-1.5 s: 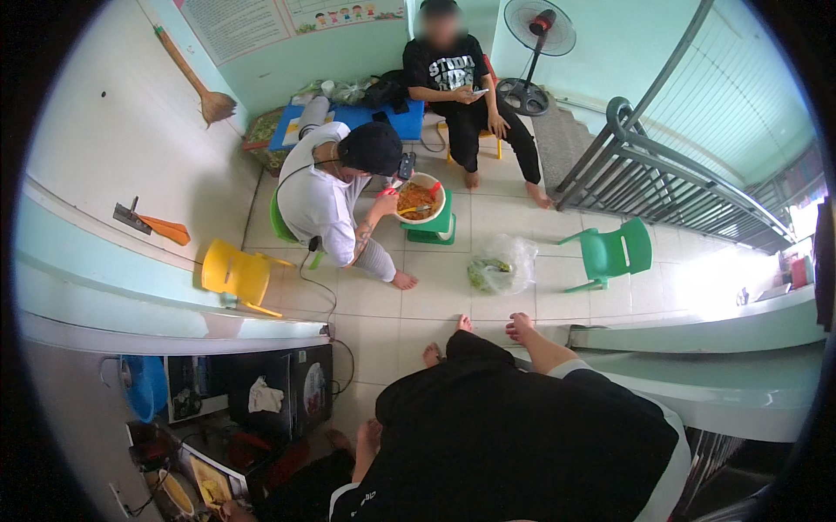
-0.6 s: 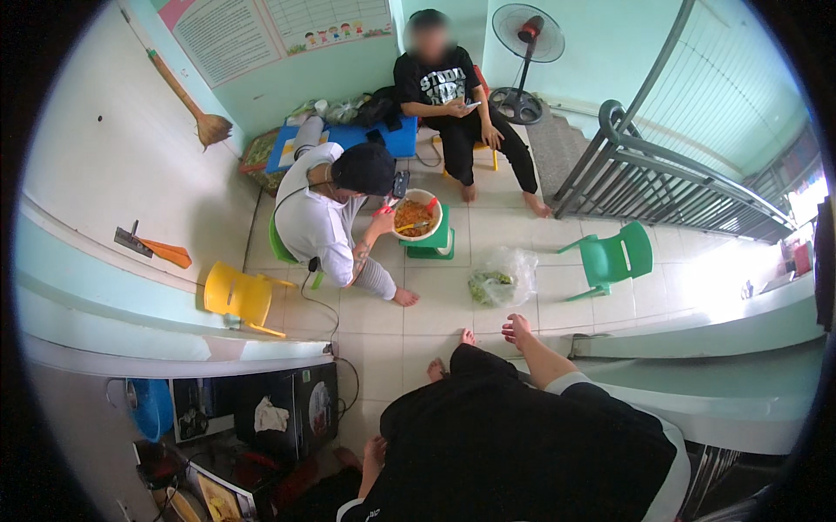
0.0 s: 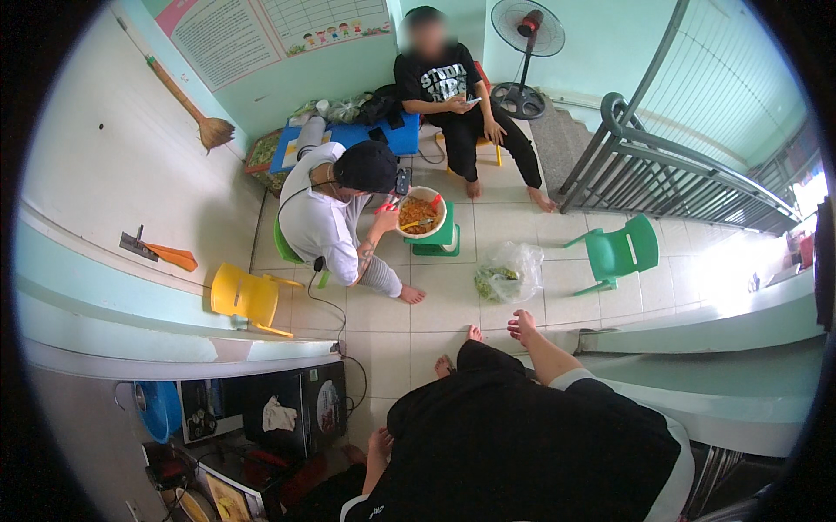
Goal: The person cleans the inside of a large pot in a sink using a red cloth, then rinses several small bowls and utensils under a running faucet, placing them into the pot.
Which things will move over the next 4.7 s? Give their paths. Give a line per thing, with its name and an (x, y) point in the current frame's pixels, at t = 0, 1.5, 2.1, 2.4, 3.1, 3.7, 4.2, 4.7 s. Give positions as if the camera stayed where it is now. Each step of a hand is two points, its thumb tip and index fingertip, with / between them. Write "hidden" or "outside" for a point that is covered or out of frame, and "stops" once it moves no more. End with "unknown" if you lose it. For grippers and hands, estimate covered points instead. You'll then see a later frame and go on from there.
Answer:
left hand: (381, 428)/(388, 426) (387, 432)/(393, 431) (382, 425)/(388, 423) (384, 428)/(391, 427) (390, 406)/(398, 406) (393, 376)/(399, 376) (384, 378)/(389, 378) (369, 349)/(383, 344)
right hand: (516, 312)/(514, 313) (527, 307)/(523, 309) (532, 304)/(527, 307) (533, 306)/(528, 309) (516, 294)/(506, 298) (532, 281)/(519, 283) stops

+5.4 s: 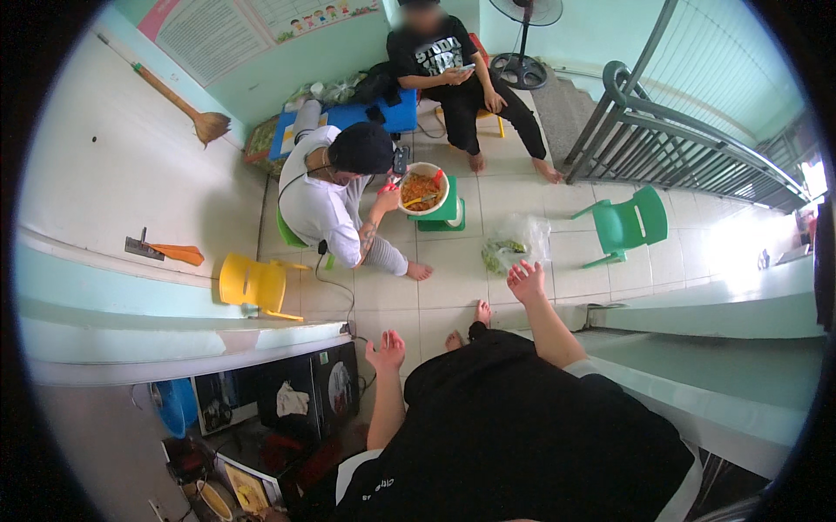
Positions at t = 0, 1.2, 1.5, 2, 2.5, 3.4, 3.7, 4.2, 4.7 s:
left hand: (368, 340)/(384, 332) (387, 276)/(402, 278) (382, 260)/(398, 262) (370, 259)/(386, 260) (374, 332)/(389, 327) (403, 445)/(411, 437) (403, 453)/(410, 445) (462, 511)/(465, 501) (477, 518)/(480, 511)
right hand: (537, 263)/(522, 262) (569, 276)/(555, 268) (569, 275)/(554, 265) (546, 264)/(525, 251) (545, 279)/(524, 272) (492, 328)/(475, 333) (479, 328)/(462, 334) (429, 381)/(420, 390) (440, 430)/(440, 438)

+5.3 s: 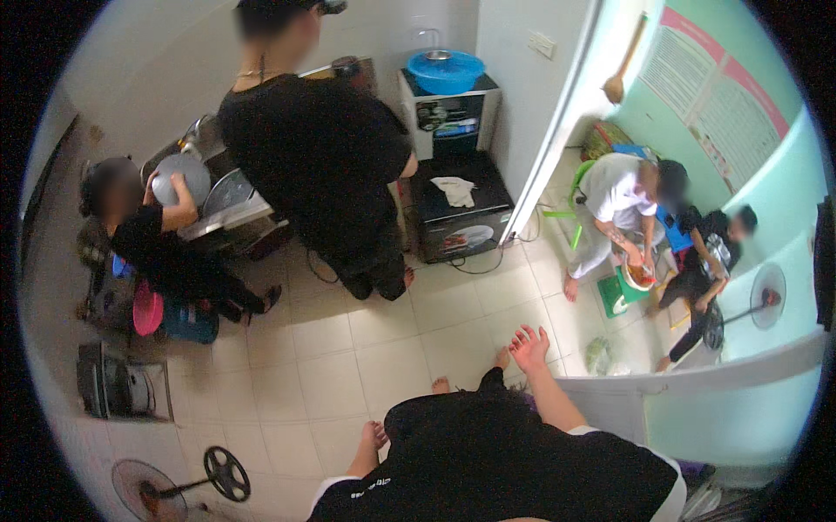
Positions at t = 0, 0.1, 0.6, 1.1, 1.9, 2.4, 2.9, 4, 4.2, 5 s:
left hand: (375, 417)/(381, 418) (377, 415)/(383, 416) (384, 410)/(389, 411) (386, 427)/(390, 428) (400, 437)/(403, 438) (391, 424)/(395, 424) (391, 458)/(397, 456) (222, 316)/(228, 315) (211, 270)/(216, 269) (230, 213)/(223, 220)
right hand: (541, 327)/(525, 328) (545, 323)/(528, 324) (541, 304)/(525, 305) (540, 300)/(523, 300) (531, 275)/(515, 274) (501, 262)/(486, 266) (386, 275)/(374, 287) (256, 208)/(249, 216) (244, 198)/(239, 205) (264, 188)/(265, 192)

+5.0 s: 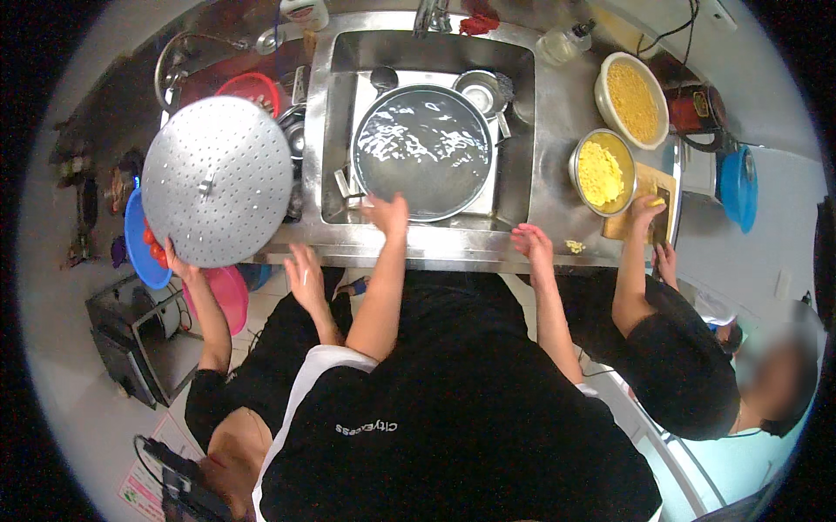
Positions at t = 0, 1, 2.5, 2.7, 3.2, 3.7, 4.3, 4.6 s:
large metal pot: (422, 153) (420, 149) (423, 146) (422, 144) (432, 143) (422, 135) (422, 125) (424, 127)
left hand: (396, 194)/(369, 193) (338, 183)/(347, 194) (347, 190)/(355, 198) (344, 186)/(353, 198) (355, 190)/(363, 196) (353, 188)/(360, 196) (353, 176)/(364, 179) (361, 186)/(376, 191)
right hand: (528, 229)/(521, 226) (512, 133)/(506, 142) (517, 106)/(517, 117) (516, 106)/(516, 115) (522, 93)/(523, 100) (502, 73)/(501, 78) (512, 63)/(507, 71) (518, 64)/(515, 75)

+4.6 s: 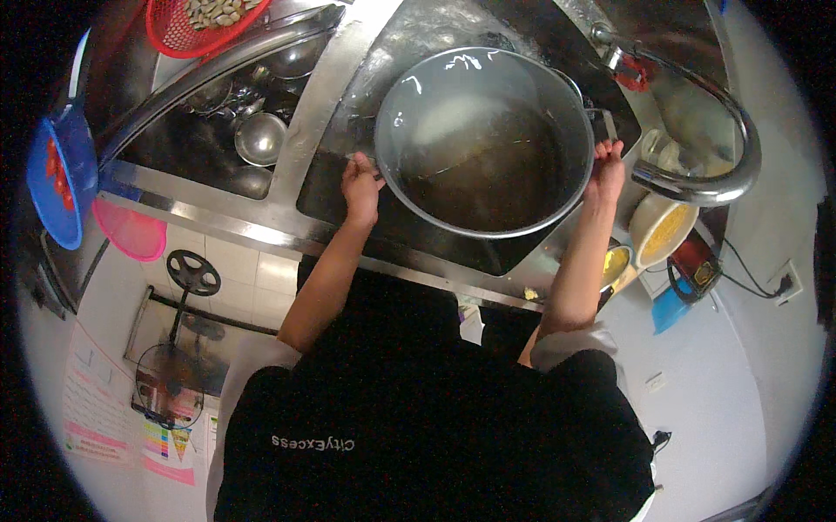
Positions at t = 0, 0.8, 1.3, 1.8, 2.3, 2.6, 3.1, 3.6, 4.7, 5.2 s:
large metal pot: (485, 142) (511, 214) (517, 209) (514, 199) (484, 214) (460, 234) (389, 259) (340, 258) (329, 225) (355, 256)
red cloth: (634, 72) (634, 72) (634, 72) (634, 72) (634, 72) (634, 72) (634, 72) (634, 72) (633, 238) (370, 253)
left hand: (358, 151)/(369, 154) (380, 182)/(394, 182) (387, 190)/(398, 192) (379, 188)/(391, 190) (335, 169)/(349, 184) (297, 195)/(307, 217) (192, 265)/(212, 257) (166, 247)/(172, 246) (194, 301)/(175, 274) (208, 288)/(208, 281)
right hand: (624, 142)/(611, 147) (643, 145)/(639, 144) (622, 96)/(612, 94) (620, 94)/(613, 92) (637, 218)/(630, 220) (607, 277)/(590, 286) (535, 279)/(510, 288) (489, 290)/(473, 298) (656, 230)/(632, 207) (389, 229)/(369, 249)

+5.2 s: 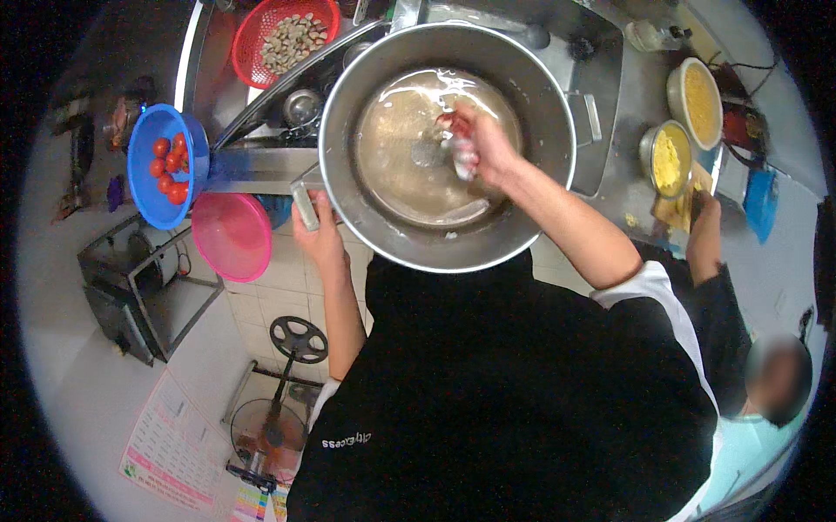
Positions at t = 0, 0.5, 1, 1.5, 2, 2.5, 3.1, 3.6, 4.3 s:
large metal pot: (447, 147) (435, 154) (430, 153) (439, 152) (442, 151) (451, 147) (461, 158) (471, 172) (467, 179)
red cloth: (456, 128) (369, 147) (404, 113) (473, 102) (341, 159) (455, 224) (373, 106) (424, 235) (459, 78)
left hand: (317, 195)/(317, 195) (331, 180)/(329, 175) (321, 179)/(328, 178) (322, 180)/(330, 180) (299, 176)/(314, 178) (307, 172)/(321, 178) (338, 208)/(344, 215) (370, 240)/(374, 244) (371, 248)/(367, 238)
right hand: (464, 106)/(455, 127) (377, 168)/(375, 154) (402, 140)/(393, 116) (476, 105)/(476, 81) (339, 145)/(333, 157) (436, 235)/(452, 232) (369, 96)/(359, 100) (427, 239)/(433, 241) (469, 67)/(470, 60)

